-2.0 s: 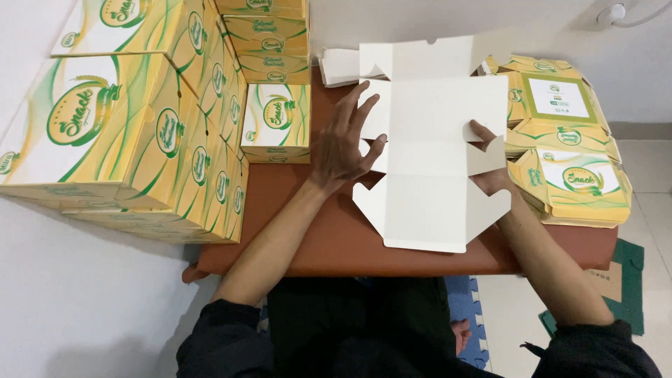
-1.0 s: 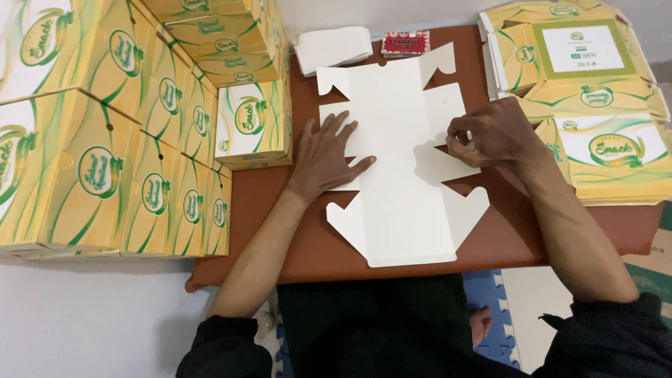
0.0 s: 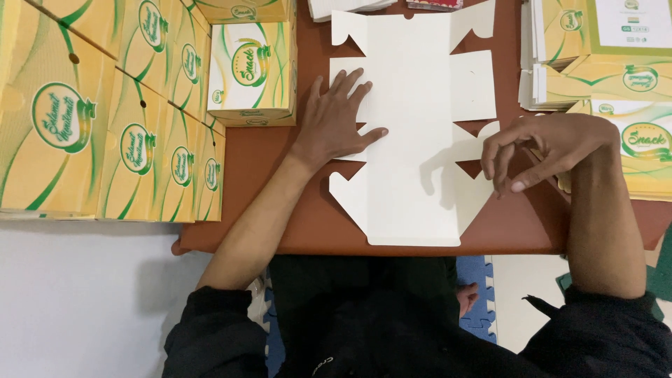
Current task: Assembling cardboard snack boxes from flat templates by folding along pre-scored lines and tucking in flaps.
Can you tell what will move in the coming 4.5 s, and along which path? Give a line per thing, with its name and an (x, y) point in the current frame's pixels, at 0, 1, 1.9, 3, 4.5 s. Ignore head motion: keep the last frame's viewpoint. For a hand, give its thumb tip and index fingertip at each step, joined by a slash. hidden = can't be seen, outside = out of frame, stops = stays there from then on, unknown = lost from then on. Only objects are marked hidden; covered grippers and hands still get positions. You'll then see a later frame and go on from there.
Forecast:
white and yellow cardboard snack box template: (411, 124) (410, 127) (405, 129) (409, 136) (396, 135)
left hand: (384, 132)/(367, 84) (383, 132)/(366, 82) (356, 122)/(344, 115) (404, 241)/(400, 196) (397, 239)/(391, 194)
right hand: (520, 194)/(494, 179) (456, 222)/(442, 206) (388, 178)/(412, 184) (426, 174)/(452, 182) (438, 146)/(440, 140)

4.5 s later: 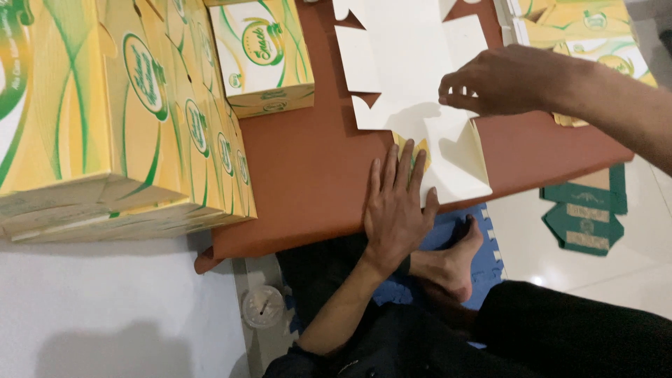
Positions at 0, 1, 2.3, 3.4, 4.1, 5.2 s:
white and yellow cardboard snack box template: (418, 89) (422, 76) (427, 93) (421, 96) stops
left hand: (433, 193)/(419, 150) (421, 180)/(416, 143) (428, 196)/(419, 154) (424, 197)/(423, 180) (418, 199)/(421, 165) (412, 156)/(363, 118)
right hand: (455, 97)/(452, 93) (454, 140)/(429, 127) (441, 205)/(446, 169) (450, 189)/(470, 169) (460, 129)/(473, 98) (446, 140)/(431, 119)

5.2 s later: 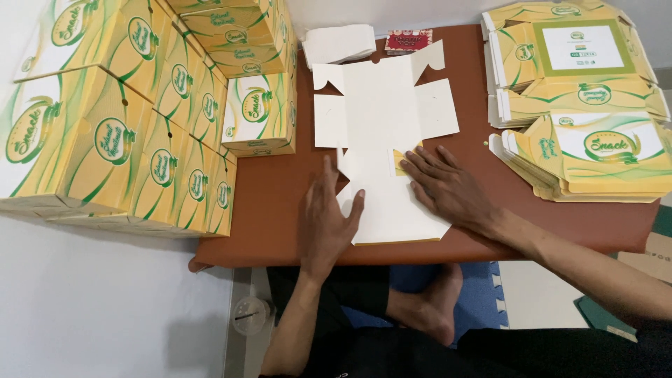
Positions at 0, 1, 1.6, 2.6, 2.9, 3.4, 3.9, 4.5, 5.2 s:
left hand: (362, 194)/(326, 159) (352, 176)/(351, 141) (382, 273)/(375, 207) (363, 247)/(363, 229) (340, 226)/(349, 218) (329, 172)/(319, 145) (350, 132)/(342, 106) (371, 132)/(357, 106) (390, 147)/(374, 107)
right hand: (412, 183)/(401, 163) (414, 184)/(396, 163) (421, 183)/(432, 174) (427, 250)/(393, 217) (432, 219)/(402, 212) (438, 167)/(438, 136) (422, 138)/(434, 100) (408, 145)/(413, 119) (395, 167)/(399, 114)

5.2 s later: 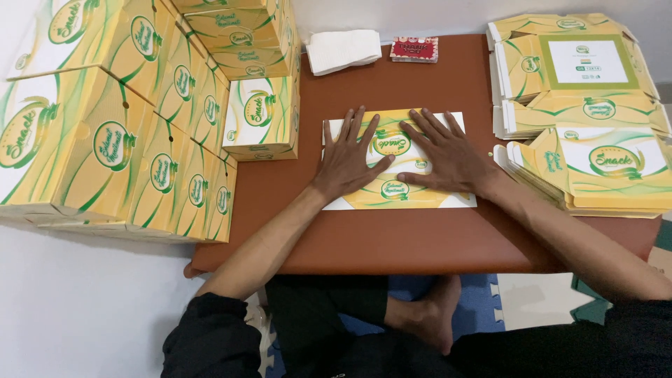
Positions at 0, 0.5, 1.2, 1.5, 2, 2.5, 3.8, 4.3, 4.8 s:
white and yellow cardboard snack box template: (395, 159) (396, 157) (398, 134) (395, 129) (395, 136) (395, 143) (399, 155) (398, 157) (391, 171)
left hand: (392, 156)/(376, 116) (383, 171)/(371, 109) (381, 145)/(361, 80) (373, 129)/(361, 94) (359, 158)/(369, 155) (397, 189)/(406, 140) (393, 191)/(396, 165) (391, 205)/(391, 158) (353, 171)/(394, 140)
right hand: (397, 177)/(401, 124) (416, 162)/(417, 118) (422, 142)/(439, 99) (439, 132)/(460, 101) (443, 177)/(423, 162) (420, 176)/(423, 171) (411, 143)/(414, 120) (411, 168)/(449, 179) (413, 165)/(416, 143)

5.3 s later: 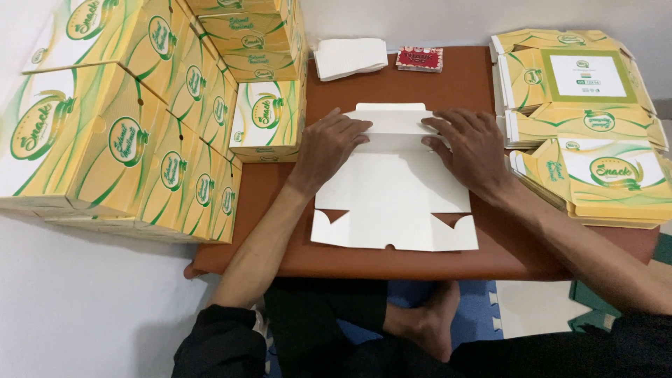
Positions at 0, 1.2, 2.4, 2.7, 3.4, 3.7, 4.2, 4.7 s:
white and yellow cardboard snack box template: (392, 174) (395, 151) stops
left hand: (367, 137)/(370, 125) (396, 189)/(402, 157) (347, 141)/(346, 148) (347, 138)/(342, 140) (365, 143)/(362, 151) (377, 171)/(374, 168) (384, 165)/(385, 160) (352, 151)/(326, 159)
right hand: (428, 136)/(426, 121) (452, 135)/(448, 114) (412, 181)/(412, 170) (413, 180)/(414, 169) (413, 179)/(412, 167) (413, 179)/(413, 168) (415, 176)/(399, 169) (429, 174)/(423, 159)

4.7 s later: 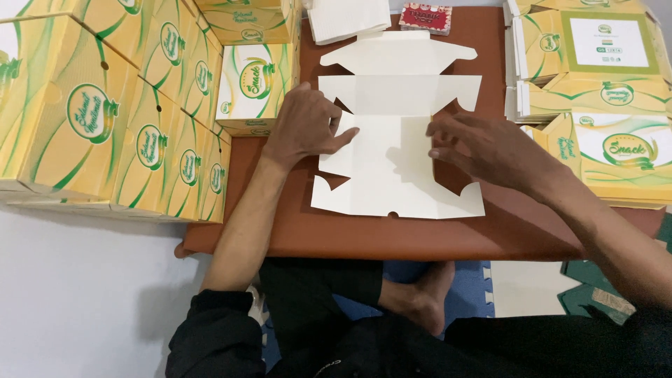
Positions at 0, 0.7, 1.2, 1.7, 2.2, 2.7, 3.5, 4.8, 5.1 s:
white and yellow cardboard snack box template: (394, 124) (393, 124) (393, 125) (392, 125) (392, 125) (394, 126) (407, 130) (409, 122) (408, 124)
left hand: (352, 126)/(323, 135) (367, 167)/(346, 149) (365, 163)/(351, 148) (330, 187)/(341, 170) (365, 195)/(351, 166) (366, 182)/(375, 193) (355, 194)/(340, 179) (371, 178)/(368, 163) (372, 180)/(369, 163)
right hand: (436, 152)/(429, 136) (463, 172)/(457, 153) (425, 208)/(414, 198) (425, 209)/(412, 205) (424, 207)/(412, 206) (409, 234)/(402, 206) (440, 245)/(416, 177) (410, 185)/(392, 156) (408, 188)/(390, 157)

